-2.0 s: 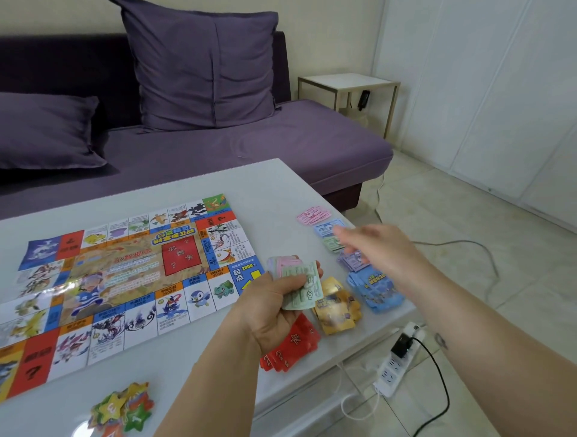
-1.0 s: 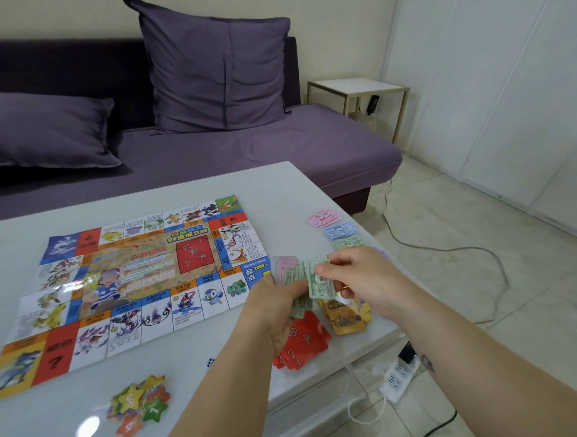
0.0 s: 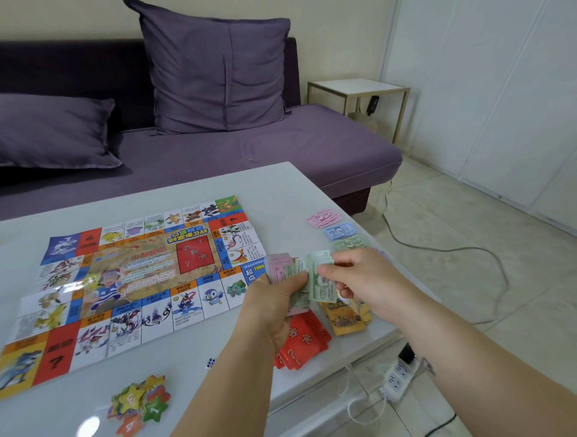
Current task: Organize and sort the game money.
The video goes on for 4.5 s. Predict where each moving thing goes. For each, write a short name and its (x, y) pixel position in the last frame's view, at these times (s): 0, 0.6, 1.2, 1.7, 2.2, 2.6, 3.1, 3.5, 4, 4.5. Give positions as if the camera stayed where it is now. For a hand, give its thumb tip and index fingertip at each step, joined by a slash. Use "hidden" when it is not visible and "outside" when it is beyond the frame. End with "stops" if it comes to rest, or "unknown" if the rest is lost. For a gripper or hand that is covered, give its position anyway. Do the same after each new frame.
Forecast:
stack of mixed game money: (282, 274) (280, 274) (277, 276) (272, 275) (268, 281) (278, 277) (300, 288) (293, 278) (293, 273) (263, 260)
bunch of green game notes: (316, 278) (314, 277) (313, 273) (305, 266) (351, 229) (352, 244) stops
pink game note: hidden hidden hidden hidden (272, 284) (280, 277) (303, 288) (299, 276) (312, 276) (328, 219)
left hand: (309, 276)/(302, 272) (307, 274)/(300, 272) (301, 265)/(302, 270) (293, 260)/(290, 265) (279, 249)/(280, 253) (275, 246)/(285, 250) (299, 263)/(318, 263) (298, 274)/(320, 271) (307, 270)/(320, 269) (272, 256)/(274, 248)
right hand: (316, 266)/(316, 272) (312, 267)/(307, 269) (311, 265)/(307, 269) (304, 261)/(298, 248) (360, 226)/(355, 228) (366, 233)/(374, 227) (295, 321)/(286, 249) (288, 302)/(281, 245) (304, 263)/(320, 278) (337, 218)/(329, 213)

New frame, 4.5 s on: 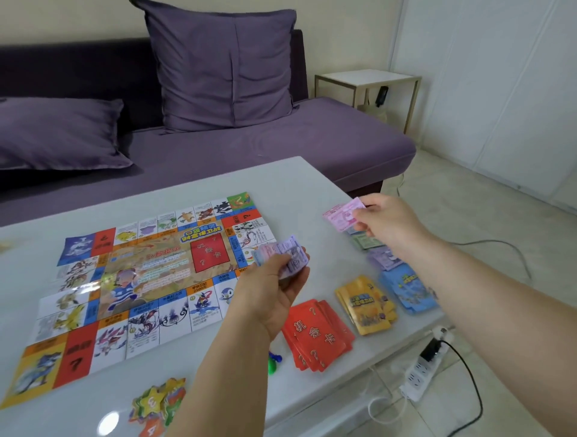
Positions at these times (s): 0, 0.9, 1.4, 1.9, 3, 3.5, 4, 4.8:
stack of mixed game money: (281, 258) (297, 262) (307, 265) (319, 267) (291, 271) (281, 263) (279, 258) (301, 272)
purple game note: (292, 255) (340, 253) (391, 254) hidden hidden hidden (380, 257) (380, 257)
bunch of pink game notes: hidden (303, 260) (312, 266) (325, 267) (330, 268) (319, 265) (337, 212) (338, 215)
blue game note: hidden hidden hidden hidden hidden hidden (283, 261) (321, 272)
left hand: (290, 253)/(292, 244) (314, 250)/(320, 252) (325, 256)/(330, 258) (343, 265)/(347, 267) (309, 270)/(306, 270) (301, 253)/(298, 263) (277, 235)/(289, 241) (329, 271)/(331, 264)
right hand: (356, 212)/(347, 207) (325, 237)/(328, 238) (392, 233)/(392, 228) (323, 253)/(336, 262) (327, 256)/(319, 251) (323, 254)/(322, 254) (347, 204)/(341, 200) (303, 257)/(322, 271)

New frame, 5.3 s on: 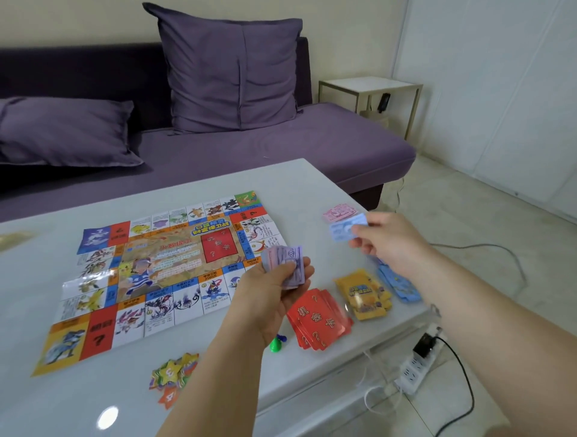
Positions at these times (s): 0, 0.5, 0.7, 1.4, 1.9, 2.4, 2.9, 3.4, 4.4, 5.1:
stack of mixed game money: (283, 265) (293, 250) (301, 250) (318, 263) (318, 258) (330, 263) (332, 261) (318, 258) (288, 250) (297, 248)
purple game note: (291, 265) (300, 249) (308, 249) (343, 267) (397, 232) (385, 253) stops
bunch of pink game notes: hidden hidden hidden hidden (318, 256) (335, 265) (348, 266) (342, 262) (340, 203) hidden
blue game note: hidden hidden hidden hidden hidden hidden hidden hidden (296, 254) (312, 253)
left hand: (293, 262)/(302, 255) (304, 246)/(308, 242) (314, 246)/(318, 241) (333, 266)/(334, 259) (340, 246)/(337, 252) (340, 265)/(347, 257) (346, 255)/(353, 257) (332, 250)/(337, 252) (303, 237)/(300, 236) (313, 247)/(313, 235)
right hand: (354, 230)/(349, 227) (357, 210)/(368, 198) (327, 203)/(328, 215) (333, 254)/(333, 259) (396, 224)/(398, 219) (389, 226)/(397, 220) (343, 249)/(349, 250) (336, 246)/(335, 247) (347, 194)/(346, 189) (306, 214)/(312, 226)

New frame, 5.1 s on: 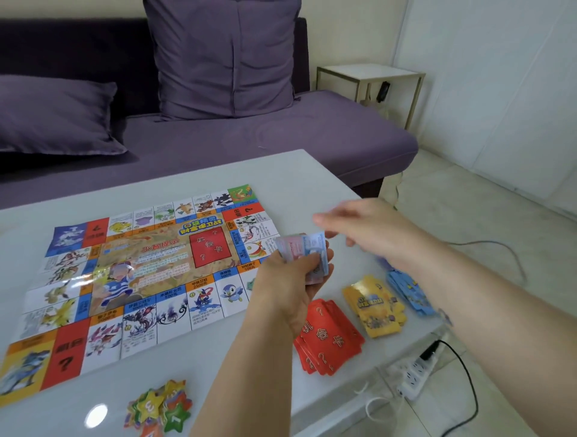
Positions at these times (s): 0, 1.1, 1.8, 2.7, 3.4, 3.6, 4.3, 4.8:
stack of mixed game money: (301, 254) (306, 261) (294, 274) (307, 275) (300, 265) (310, 272) (301, 271) (297, 267)
blue game note: (315, 255) (359, 221) hidden hidden hidden hidden hidden hidden
pink game note: hidden (316, 260) (345, 219) (339, 212) stops
blue game note: hidden hidden (305, 278) (349, 239) (364, 222) (364, 222) (364, 222) hidden
green game note: hidden hidden hidden (315, 282) (311, 268) (329, 280) (376, 233) (376, 236)
left hand: (320, 253)/(320, 240) (320, 249)/(322, 239) (306, 260)/(312, 249) (319, 262)/(326, 255) (319, 259)/(319, 246) (338, 267)/(338, 260) (307, 266)/(319, 257) (303, 261)/(312, 251)
right hand: (312, 215)/(318, 229) (361, 201)/(366, 197) (357, 211)/(356, 206) (355, 222)/(354, 224) (347, 198)/(349, 211) (313, 259)/(329, 269) (379, 228)/(385, 219) (335, 258)/(350, 248)

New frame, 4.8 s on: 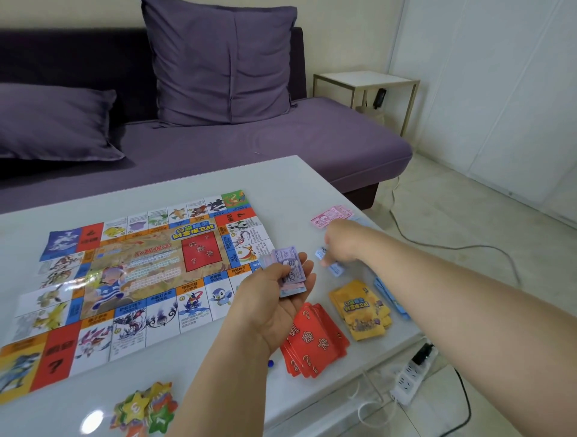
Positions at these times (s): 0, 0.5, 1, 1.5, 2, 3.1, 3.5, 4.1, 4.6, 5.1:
stack of mixed game money: (283, 271) (282, 265) (294, 265) (325, 282) (324, 280) (269, 255) (277, 268) (280, 265) (302, 276) (298, 276)
blue game note: (330, 262) (343, 217) (348, 228) (348, 228) (348, 228) (348, 228) hidden hidden hidden hidden
purple game note: (289, 267) (289, 260) (303, 260) (387, 235) (385, 261) stops
pink game note: hidden hidden hidden (334, 281) (341, 280) (327, 217) stops
blue game note: hidden hidden hidden hidden hidden (279, 254) (302, 245) (349, 227) stops
bunch of pink game notes: hidden hidden hidden hidden hidden hidden (282, 271) (286, 267) (316, 282) (322, 278)
left hand: (290, 265)/(297, 255) (286, 259)/(293, 249) (307, 259)/(314, 249) (339, 276)/(352, 267) (339, 275)/(336, 260) (281, 247)/(281, 236) (291, 253)/(292, 249) (285, 260)/(291, 247) (311, 268)/(323, 263) (316, 268)/(314, 269)
right hand: (324, 262)/(338, 252) (332, 208)/(346, 210) (351, 199)/(363, 206) (391, 227)/(390, 222) (385, 220)/(389, 222) (331, 193)/(338, 188) (296, 234)/(301, 236) (343, 203)/(347, 198) (307, 261)/(317, 268) (312, 263)/(315, 268)

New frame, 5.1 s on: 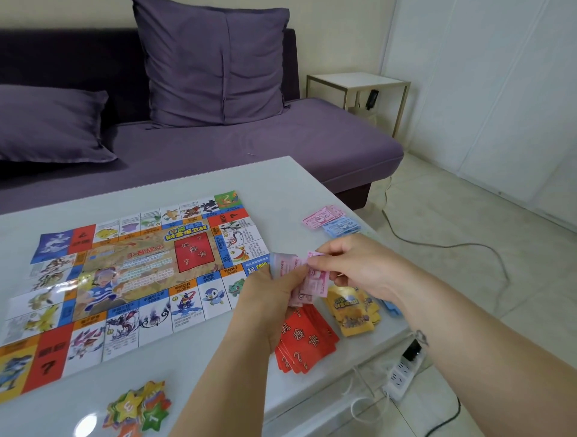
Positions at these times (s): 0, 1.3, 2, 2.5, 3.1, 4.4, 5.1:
stack of mixed game money: (288, 275) (259, 256) (301, 289) (280, 273) (291, 272) (291, 273) (277, 263)
bunch of pink game notes: (312, 277) (319, 216) (323, 218) (323, 218) (323, 218) hidden hidden
green game note: hidden (262, 257) (313, 297) (360, 235) hidden hidden (344, 244)
pink game note: hidden hidden hidden (290, 270) (304, 272) (312, 218) (312, 218)
blue game note: hidden hidden hidden (270, 265) (284, 266) (305, 271) (328, 231)
left hand: (307, 267)/(305, 268) (254, 234)/(264, 234) (319, 283)/(324, 275) (288, 263)/(293, 250) (307, 263)/(307, 251) (299, 263)/(309, 252) (287, 253)/(292, 240)
right hand: (302, 262)/(305, 267) (327, 202)/(334, 211) (312, 272)/(318, 280) (366, 218)/(369, 214) (307, 240)/(316, 256) (305, 255)/(308, 262) (317, 213)/(318, 215)

